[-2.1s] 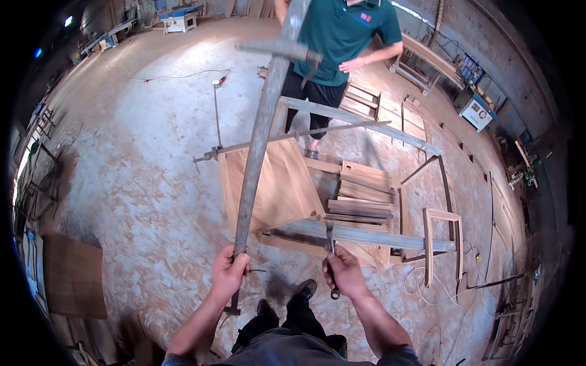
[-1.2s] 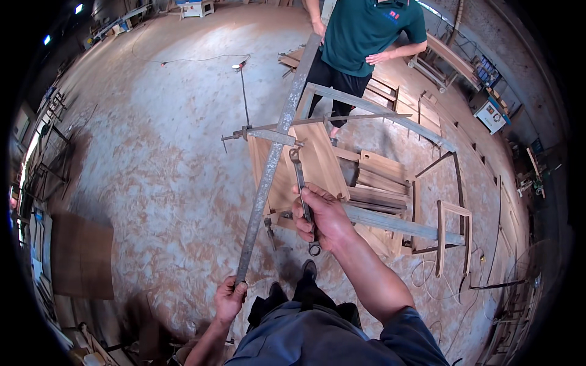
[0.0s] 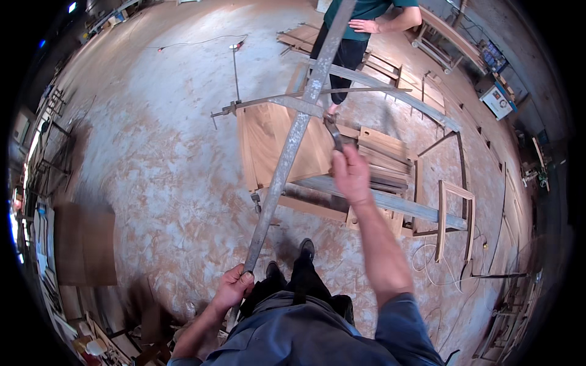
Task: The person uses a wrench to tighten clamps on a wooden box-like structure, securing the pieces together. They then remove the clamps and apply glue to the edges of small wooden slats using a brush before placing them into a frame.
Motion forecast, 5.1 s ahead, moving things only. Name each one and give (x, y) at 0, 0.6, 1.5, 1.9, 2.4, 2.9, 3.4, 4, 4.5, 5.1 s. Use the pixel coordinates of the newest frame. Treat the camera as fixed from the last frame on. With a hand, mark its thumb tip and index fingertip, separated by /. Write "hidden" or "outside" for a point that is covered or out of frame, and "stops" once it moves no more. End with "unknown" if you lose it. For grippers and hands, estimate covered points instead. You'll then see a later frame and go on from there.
long steel bar clamp: (290, 151) (305, 222) (324, 158) (314, 164) (316, 172) (300, 172) (220, 167) (232, 137) (276, 120) (304, 118)
offset ring wrench: (340, 148) (365, 206) (346, 153) (360, 153) (352, 187) (363, 118) (270, 127) (262, 217) (303, 192) (314, 152)
left hand: (246, 273)/(244, 282) (227, 272)/(222, 274) (273, 267)/(265, 271) (265, 277)/(262, 286) (262, 275)/(256, 284) (252, 263)/(244, 271) (217, 181)/(218, 201) (213, 92)/(226, 107) (260, 94)/(263, 100) (278, 85)/(290, 82)
right hand: (339, 157)/(340, 160) (388, 212)/(375, 210) (333, 164)/(329, 171) (355, 159)/(358, 156) (364, 181)/(359, 178) (343, 119)/(332, 116) (254, 148)/(256, 154) (268, 218)/(275, 206) (305, 186)/(313, 184) (322, 158)/(324, 159)

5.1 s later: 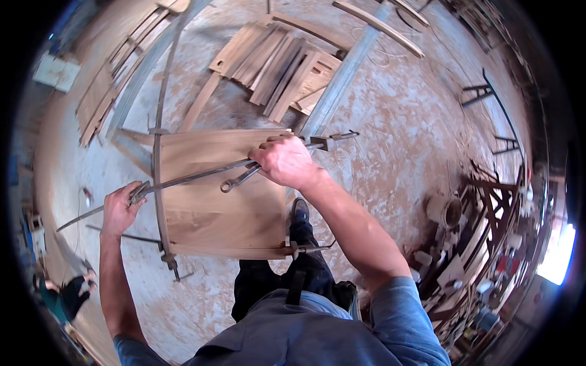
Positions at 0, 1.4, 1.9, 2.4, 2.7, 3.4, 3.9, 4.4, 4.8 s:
long steel bar clamp: (197, 176) (167, 143) (164, 144) (170, 143) (168, 139) (164, 144) (162, 143) (157, 145) (154, 145)
offset ring wrench: (251, 172) (243, 143) (242, 144) (240, 143) (240, 143) (241, 144) (249, 139) (244, 114) (157, 120)
left hand: (143, 202)/(139, 184) (151, 152)/(152, 141) (153, 152)/(154, 140) (161, 139)/(156, 138) (160, 144)/(152, 136) (141, 152)/(142, 145) (144, 147)/(144, 140) (147, 149)/(141, 144) (147, 151)/(138, 142)
right hand: (262, 162)/(264, 159) (241, 137)/(240, 133) (238, 140)/(237, 132) (235, 140)/(238, 135) (235, 140)/(238, 134) (237, 140)/(237, 132) (245, 137)/(239, 129) (242, 122)/(232, 114) (158, 118)/(161, 115)

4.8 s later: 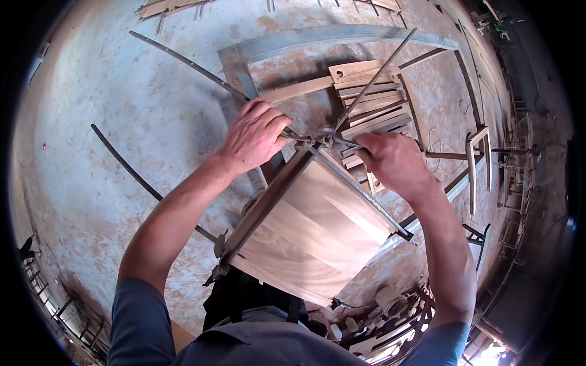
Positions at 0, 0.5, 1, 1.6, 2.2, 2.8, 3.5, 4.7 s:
offset ring wrench: (355, 145) (318, 108) (336, 126) (345, 155) (335, 172) (316, 180) (304, 177) (301, 186)
left hand: (287, 140)/(288, 121) (289, 145)/(282, 105) (285, 152)/(285, 124) (294, 153)/(276, 127) (289, 150)/(270, 128) (291, 147)/(272, 127) (293, 151)/(286, 134) (282, 146)/(283, 134)
right hand: (363, 150)/(366, 148) (324, 112)/(319, 114) (349, 118)/(347, 121) (349, 163)/(359, 166) (337, 175)/(337, 197) (315, 183)/(307, 203) (302, 183)/(291, 200) (295, 194)/(283, 206)

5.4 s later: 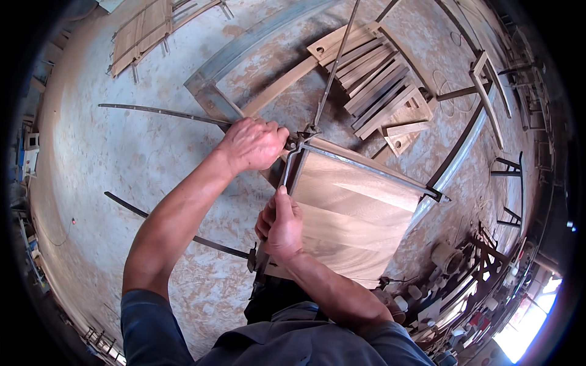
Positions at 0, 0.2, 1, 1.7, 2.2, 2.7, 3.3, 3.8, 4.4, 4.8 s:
long steel bar clamp: (300, 145) (299, 146) (301, 144) (313, 148) (327, 152) (335, 169) (314, 154) (331, 166) (327, 164) (312, 150)
offset ring wrench: (285, 181) (280, 183) (340, 171) (348, 237) stops
left hand: (277, 146)/(271, 138) (279, 143)/(272, 137) (272, 145)/(271, 134) (266, 145)/(274, 127) (254, 135)/(270, 122) (255, 135)/(280, 125) (267, 135)/(288, 124) (262, 133)/(285, 122) (263, 135)/(285, 124) (270, 134)/(288, 122)
right hand: (283, 186)/(274, 208) (280, 186)/(269, 206) (338, 169)/(331, 187) (396, 224)/(403, 215) (427, 199)/(430, 185) (428, 225)/(431, 213) (448, 221)/(437, 224) (436, 221)/(429, 225) (433, 234)/(438, 221) (436, 232)/(433, 227)

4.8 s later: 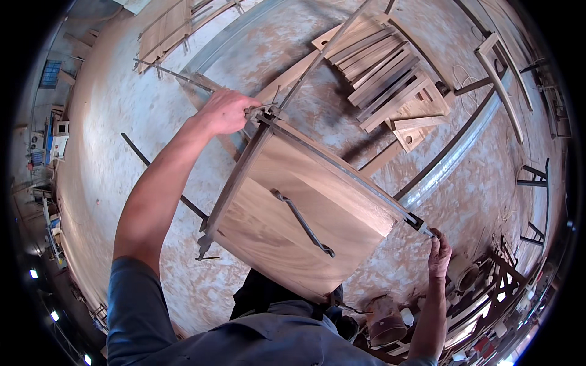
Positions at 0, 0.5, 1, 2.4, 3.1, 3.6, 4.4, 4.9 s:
long steel bar clamp: (279, 130) (281, 131) (281, 131) (284, 128) (283, 128) (284, 135) (281, 132) (292, 128)
left hand: (237, 115)/(257, 105) (241, 113)/(261, 108) (241, 115)/(260, 109) (246, 114)/(266, 108) (244, 116)/(265, 108) (238, 117)/(258, 103) (242, 117)/(259, 109) (253, 118)/(266, 115)
right hand: (434, 236)/(432, 231) (439, 235)/(427, 244) (440, 235)/(434, 237) (453, 217)/(447, 220) (442, 222)/(442, 213) (445, 233)/(433, 230) (450, 227)/(435, 231) (445, 231)/(438, 234)

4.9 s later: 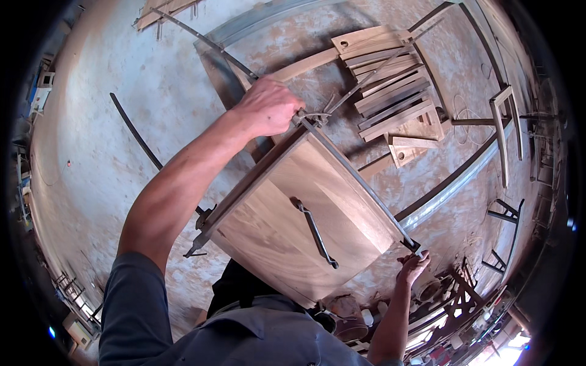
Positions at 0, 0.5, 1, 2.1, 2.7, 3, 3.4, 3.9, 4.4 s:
long steel bar clamp: (310, 129) (312, 130) (309, 138) (299, 135) (309, 138) (303, 135) (295, 138) stops
left hand: (280, 112)/(293, 112) (283, 112)/(295, 113) (282, 115)/(290, 115) (271, 112)/(285, 110) (264, 106)/(279, 99) (264, 111)/(281, 105) (265, 113)/(283, 109) stops
right hand: (427, 250)/(419, 251) (425, 249)/(417, 257) (421, 254)/(417, 260) (422, 261)/(424, 254) (427, 251)/(421, 247) (429, 254)/(419, 252) (437, 251)/(422, 259) (451, 241)/(436, 249) (448, 233)/(434, 245)

